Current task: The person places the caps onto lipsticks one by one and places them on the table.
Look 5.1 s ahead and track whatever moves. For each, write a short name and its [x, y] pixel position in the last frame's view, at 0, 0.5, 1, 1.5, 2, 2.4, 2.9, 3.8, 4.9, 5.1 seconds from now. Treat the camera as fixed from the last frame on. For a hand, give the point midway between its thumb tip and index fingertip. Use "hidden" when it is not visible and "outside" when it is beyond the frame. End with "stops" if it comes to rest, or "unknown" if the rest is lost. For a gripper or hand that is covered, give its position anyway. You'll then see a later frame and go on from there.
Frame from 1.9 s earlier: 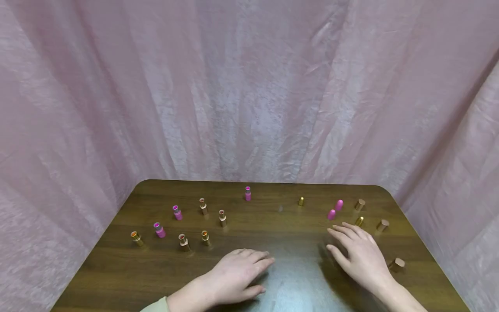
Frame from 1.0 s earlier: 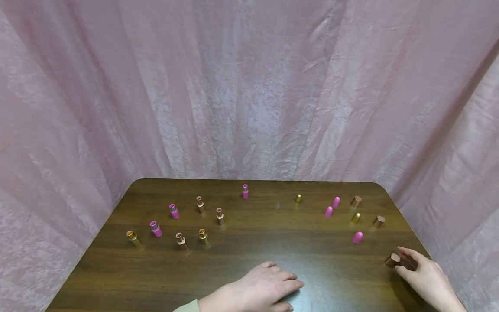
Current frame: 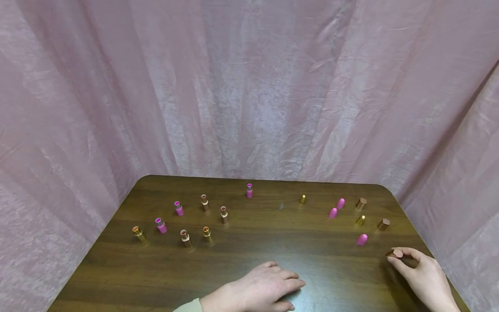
rose gold lipstick cap: [395, 254] [370, 236] [342, 224] [326, 223] [321, 223] [322, 221] [323, 221] [322, 222] [318, 217] [316, 217]
rose gold lipstick tube: [186, 238] [186, 238] [186, 238] [186, 238] [186, 238] [186, 238] [186, 238] [185, 238] [226, 215] [239, 215]
left hand: [295, 294] [291, 288] [284, 283] [262, 263] [217, 231] [188, 230] [181, 236] [185, 241] [218, 220] [232, 219]
right hand: [386, 255] [363, 236] [335, 223] [321, 221] [317, 222] [319, 220] [320, 220] [319, 221] [315, 216] [313, 215]

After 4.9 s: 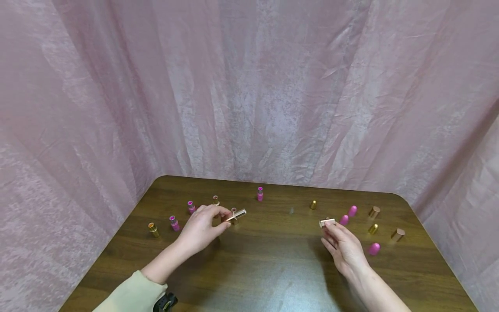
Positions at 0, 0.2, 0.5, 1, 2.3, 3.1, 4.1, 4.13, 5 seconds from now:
rose gold lipstick cap: [327, 222] [325, 221] [322, 220] [313, 218] [296, 218] [292, 218] [296, 221] [296, 221] [296, 215]
rose gold lipstick tube: [236, 215] [249, 215] [262, 216] [274, 215] [280, 217] [279, 219] [289, 225] [289, 225] [295, 221]
left hand: [228, 220] [241, 220] [254, 219] [266, 216] [275, 219] [276, 221] [290, 226] [290, 226] [292, 220]
right hand: [324, 222] [323, 220] [320, 219] [312, 218] [294, 217] [291, 218] [297, 222] [298, 223] [319, 239]

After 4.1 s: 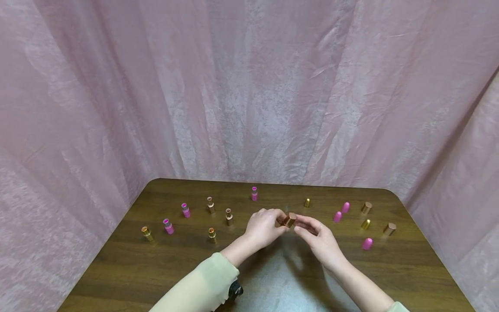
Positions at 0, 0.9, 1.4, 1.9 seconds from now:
rose gold lipstick cap: [290, 219] [291, 214] [290, 206] [290, 203]
rose gold lipstick tube: [284, 224] [289, 220] [289, 212] [289, 209]
left hand: [285, 225] [286, 219] [287, 212] [287, 206]
right hand: [293, 221] [314, 236] [317, 240] [320, 239]

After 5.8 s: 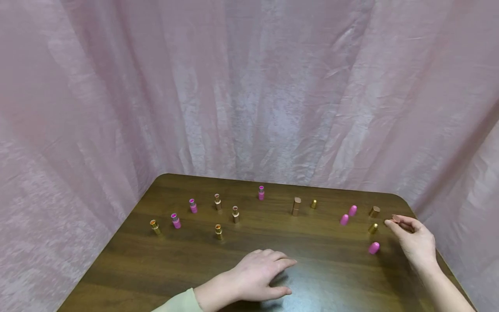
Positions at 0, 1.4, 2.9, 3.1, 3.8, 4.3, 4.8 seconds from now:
rose gold lipstick cap: [393, 221] [348, 223] [342, 229] [341, 230] [342, 229] [336, 227] [326, 225]
rose gold lipstick tube: [218, 202] [218, 202] [218, 201] [218, 201] [222, 196] [238, 199] [260, 214]
left hand: [292, 275] [223, 207] [215, 204] [216, 204] [219, 199] [232, 203] [252, 215]
right hand: [384, 220] [345, 221] [339, 228] [338, 229] [338, 227] [332, 227] [323, 226]

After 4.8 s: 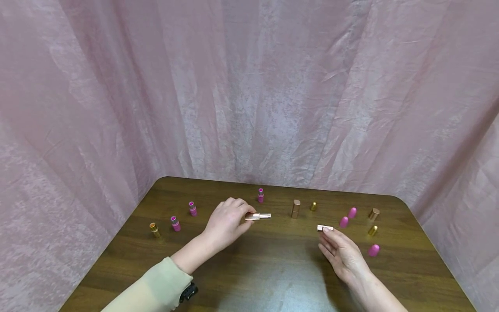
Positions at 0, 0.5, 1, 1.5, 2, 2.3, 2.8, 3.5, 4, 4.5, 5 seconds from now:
rose gold lipstick cap: [325, 228] [310, 227] [301, 228] [297, 228] [294, 228] [293, 228] [293, 232] [286, 217] [283, 209] [285, 204] [284, 204]
rose gold lipstick tube: [259, 217] [275, 226] [280, 229] [279, 229] [279, 229] [279, 230] [283, 236] [284, 223] [282, 215] stops
left hand: [251, 218] [266, 225] [272, 228] [274, 228] [277, 229] [277, 230] [282, 236] [280, 224] [280, 217] [281, 211] [280, 195]
right hand: [323, 228] [308, 227] [299, 227] [295, 227] [291, 227] [290, 227] [291, 229] [312, 233] [318, 241] [319, 243] [337, 232]

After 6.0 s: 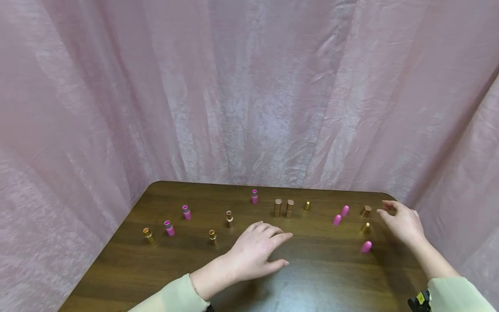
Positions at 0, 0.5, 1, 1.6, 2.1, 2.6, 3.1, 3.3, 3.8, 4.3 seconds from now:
rose gold lipstick cap: [366, 211] [365, 211] [365, 210] [369, 202] [366, 198] [345, 207] [332, 220] [327, 224] [324, 230] [324, 230]
left hand: [287, 247] [291, 280] [291, 282] [287, 280] [276, 264] [233, 213] [224, 214] [225, 218] [228, 223] [226, 219]
right hand: [377, 204] [368, 210] [363, 211] [363, 203] [360, 198] [341, 207] [329, 219] [325, 223] [323, 227] [322, 229]

